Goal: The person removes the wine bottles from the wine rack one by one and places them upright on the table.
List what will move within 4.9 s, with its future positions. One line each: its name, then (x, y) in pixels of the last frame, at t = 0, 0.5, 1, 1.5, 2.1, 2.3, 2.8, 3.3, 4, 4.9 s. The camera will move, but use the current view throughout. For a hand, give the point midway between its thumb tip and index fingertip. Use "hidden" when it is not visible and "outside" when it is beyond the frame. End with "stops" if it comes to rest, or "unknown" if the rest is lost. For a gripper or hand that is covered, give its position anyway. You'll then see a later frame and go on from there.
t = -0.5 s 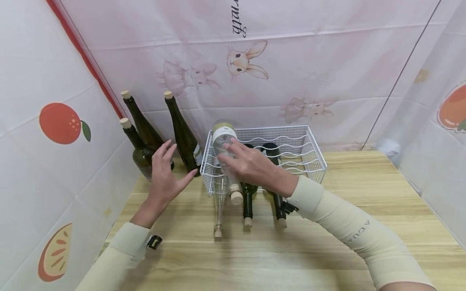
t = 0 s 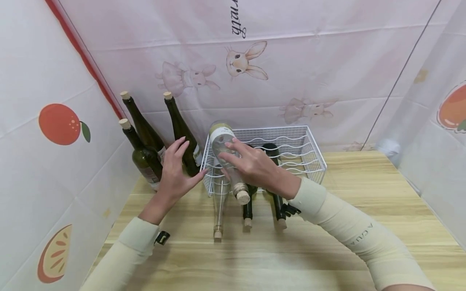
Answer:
clear glass bottle with cork: (228, 156) (228, 157) (230, 158) (230, 159) (230, 161) (230, 160) (220, 158) (204, 153) (189, 153) (177, 160)
left hand: (194, 156) (204, 156) (212, 154) (217, 154) (219, 156) (218, 156) (208, 154) (197, 152) (188, 156) (178, 165)
right hand: (218, 161) (218, 162) (220, 162) (220, 162) (221, 164) (221, 163) (224, 161) (238, 153) (270, 141) (309, 140)

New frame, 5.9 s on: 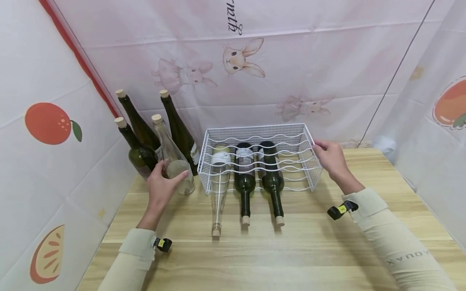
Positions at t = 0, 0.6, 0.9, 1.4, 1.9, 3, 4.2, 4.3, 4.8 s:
left hand: (175, 165) (177, 164) (176, 163) (171, 161) (182, 171) (216, 189) (218, 186) stops

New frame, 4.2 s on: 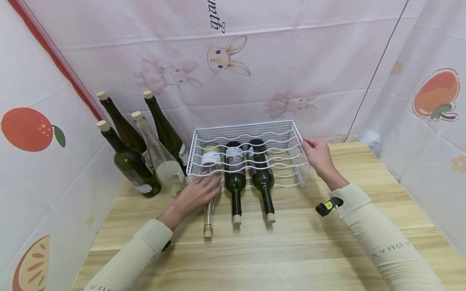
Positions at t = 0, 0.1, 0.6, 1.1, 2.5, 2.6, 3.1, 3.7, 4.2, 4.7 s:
clear glass bottle with cork: (210, 178) (211, 178) (211, 178) (211, 180) (209, 190) (208, 190) (204, 195) (201, 201) (198, 205) (193, 206)
left hand: (209, 186) (209, 186) (210, 187) (210, 188) (209, 197) (208, 197) (205, 202) (201, 204) (198, 204) (197, 207)

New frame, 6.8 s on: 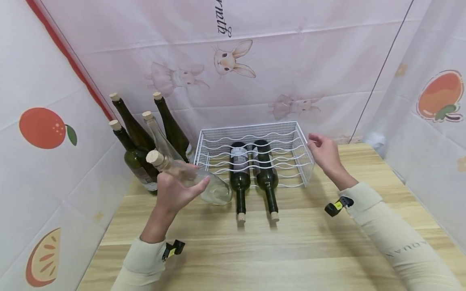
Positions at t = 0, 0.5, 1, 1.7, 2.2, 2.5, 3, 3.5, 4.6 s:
clear glass bottle with cork: (197, 181) (205, 176) (216, 174) (228, 172) (232, 171) (236, 171) (243, 166) (258, 161) (306, 157)
left hand: (198, 171) (206, 167) (218, 165) (229, 163) (234, 160) (238, 161) (245, 165) (240, 167) (233, 179)
right hand: (305, 138) (287, 141) (257, 164) (241, 181) (241, 179) (243, 179) (252, 177) (265, 175) (306, 168)

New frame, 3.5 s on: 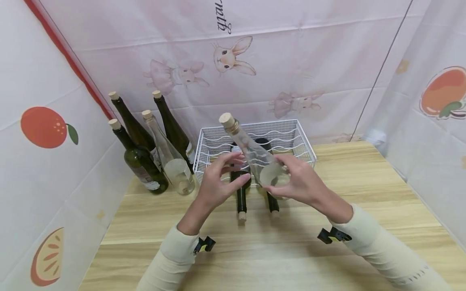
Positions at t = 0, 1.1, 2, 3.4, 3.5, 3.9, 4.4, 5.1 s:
clear glass bottle with cork: (259, 159) (308, 155) (334, 141) (349, 126) (349, 125) (354, 121) (360, 123) (362, 125)
left hand: (241, 166) (234, 177) (238, 183) (242, 179) stops
right hand: (266, 174) (307, 166) (330, 152) (343, 134) (343, 132) (347, 129) (353, 130) (357, 132)

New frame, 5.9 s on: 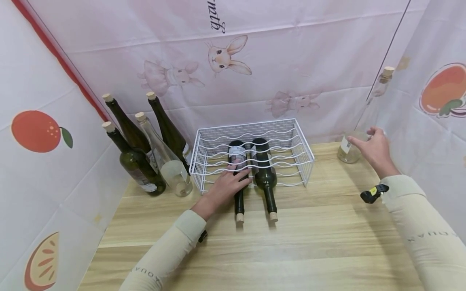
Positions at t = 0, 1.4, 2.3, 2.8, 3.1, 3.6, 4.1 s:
dark green wine bottle with pale label: (238, 174) (239, 176) (237, 180) (237, 181) (236, 183) (235, 186) (232, 190)
left hand: (240, 180) (242, 184) (238, 185) (237, 187) (238, 189) (234, 192) (231, 196)
right hand: (357, 131) (363, 133) (343, 135) (333, 139) (332, 139) (329, 139) (322, 139)

